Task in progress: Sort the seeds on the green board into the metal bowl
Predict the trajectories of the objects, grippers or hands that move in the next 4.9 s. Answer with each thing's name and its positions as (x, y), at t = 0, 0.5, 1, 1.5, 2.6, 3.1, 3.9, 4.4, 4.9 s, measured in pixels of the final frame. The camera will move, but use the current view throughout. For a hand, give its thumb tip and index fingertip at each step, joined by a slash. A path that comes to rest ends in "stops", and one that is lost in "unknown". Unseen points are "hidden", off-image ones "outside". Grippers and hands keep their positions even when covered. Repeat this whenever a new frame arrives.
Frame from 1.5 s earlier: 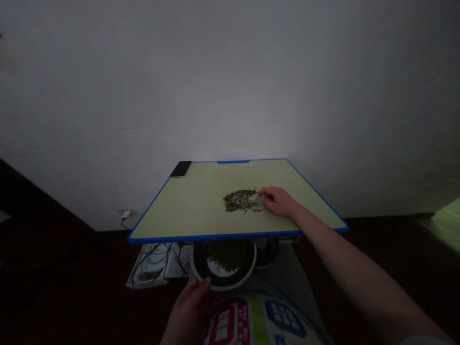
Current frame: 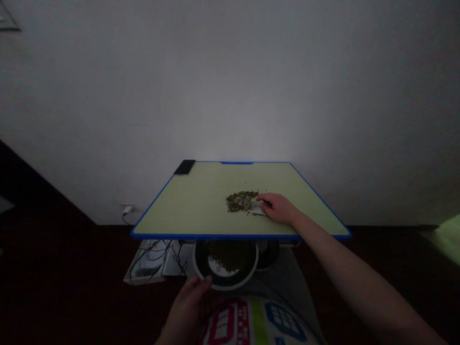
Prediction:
clear plastic scraper: (257, 206) (255, 207) (252, 212) (278, 211) (248, 216) (259, 217) (245, 220) (235, 228) (237, 223)
right hand: (261, 205)/(255, 201) (258, 206)/(252, 202) (255, 210)/(248, 207) (283, 208)/(278, 205) (251, 213)/(252, 212) (262, 214)/(262, 212) (249, 217)/(251, 216) (239, 226)/(239, 223) (241, 221)/(238, 217)

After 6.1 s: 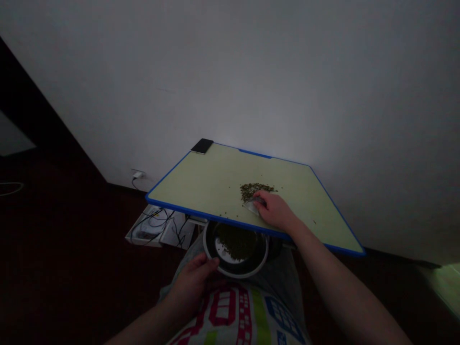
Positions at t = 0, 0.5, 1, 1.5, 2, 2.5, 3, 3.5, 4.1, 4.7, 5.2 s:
clear plastic scraper: (252, 206) (231, 203) (225, 210) (230, 209) (226, 168) (234, 176) (226, 189) (229, 192) (233, 185) (223, 190) (221, 201)
right hand: (256, 203)/(253, 199) (234, 203)/(229, 198) (229, 208)/(223, 205) (236, 205)/(229, 202) (235, 166)/(226, 163) (240, 175)/(233, 171) (230, 185)/(221, 182) (232, 187)/(221, 186) (238, 182)/(230, 179) (227, 187)/(218, 184) (225, 196)/(213, 194)

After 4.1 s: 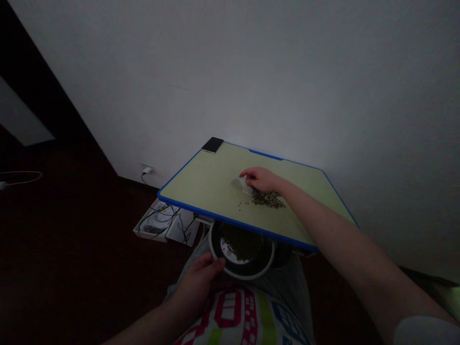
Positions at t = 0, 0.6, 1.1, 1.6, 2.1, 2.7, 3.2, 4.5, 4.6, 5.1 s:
clear plastic scraper: (242, 185) (232, 190) (230, 201) (237, 214) (269, 199) (265, 201) (269, 200) (286, 188) (288, 187) (266, 192)
right hand: (248, 183)/(239, 179) (237, 187)/(227, 184) (235, 196)/(223, 193) (242, 209)/(230, 207) (274, 201)/(263, 195) (270, 201)/(260, 195) (275, 200)/(266, 194) (294, 189)/(286, 182) (298, 188)/(289, 180) (271, 191)/(261, 187)

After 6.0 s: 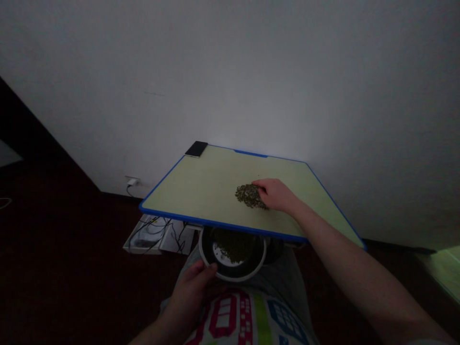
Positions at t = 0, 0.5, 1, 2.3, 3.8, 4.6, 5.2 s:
clear plastic scraper: (254, 192) (249, 195) (258, 201) (283, 209) (279, 214) (274, 210) (272, 213)
right hand: (260, 189)/(251, 185) (256, 194)/(245, 189) (264, 199)/(252, 192) (288, 204)/(278, 200) (283, 208)/(271, 203) (281, 205)/(269, 202) (279, 208)/(267, 204)

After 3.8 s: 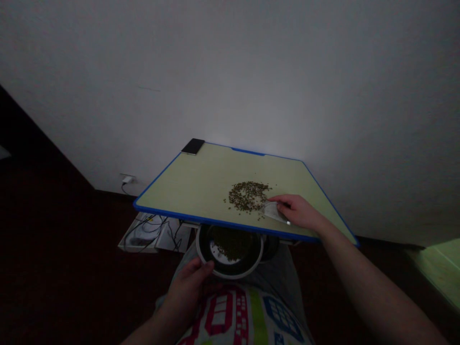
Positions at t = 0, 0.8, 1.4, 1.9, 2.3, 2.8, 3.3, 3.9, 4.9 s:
clear plastic scraper: (275, 212) (270, 207) (268, 210) (266, 211) (269, 212) (263, 210) (262, 209) (260, 208) (270, 217)
right hand: (279, 206)/(267, 201) (277, 203)/(265, 200) (275, 206)/(263, 202) (273, 206)/(261, 200) (274, 206)/(262, 200) (270, 205)/(258, 200) (267, 204)/(255, 199) (263, 204)/(252, 200) (279, 217)/(271, 209)

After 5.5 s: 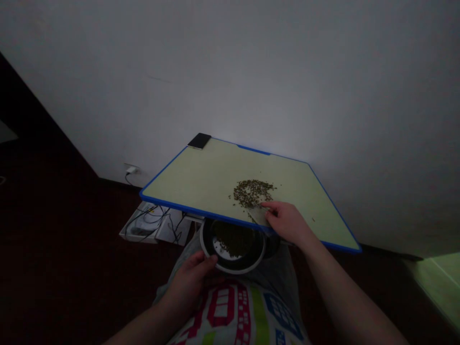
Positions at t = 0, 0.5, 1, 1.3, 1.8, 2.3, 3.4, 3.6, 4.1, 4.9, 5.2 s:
clear plastic scraper: (259, 215) (256, 214) (261, 214) (260, 213) (260, 211) (260, 210) (255, 205) (252, 206) (246, 210) (244, 213) (243, 214)
right hand: (268, 213)/(259, 205) (264, 211)/(255, 204) (268, 212)/(261, 205) (269, 212)/(261, 205) (266, 208)/(258, 202) (265, 208)/(257, 202) (258, 201)/(247, 197) (257, 202)/(244, 198) (254, 204)/(241, 201) stops

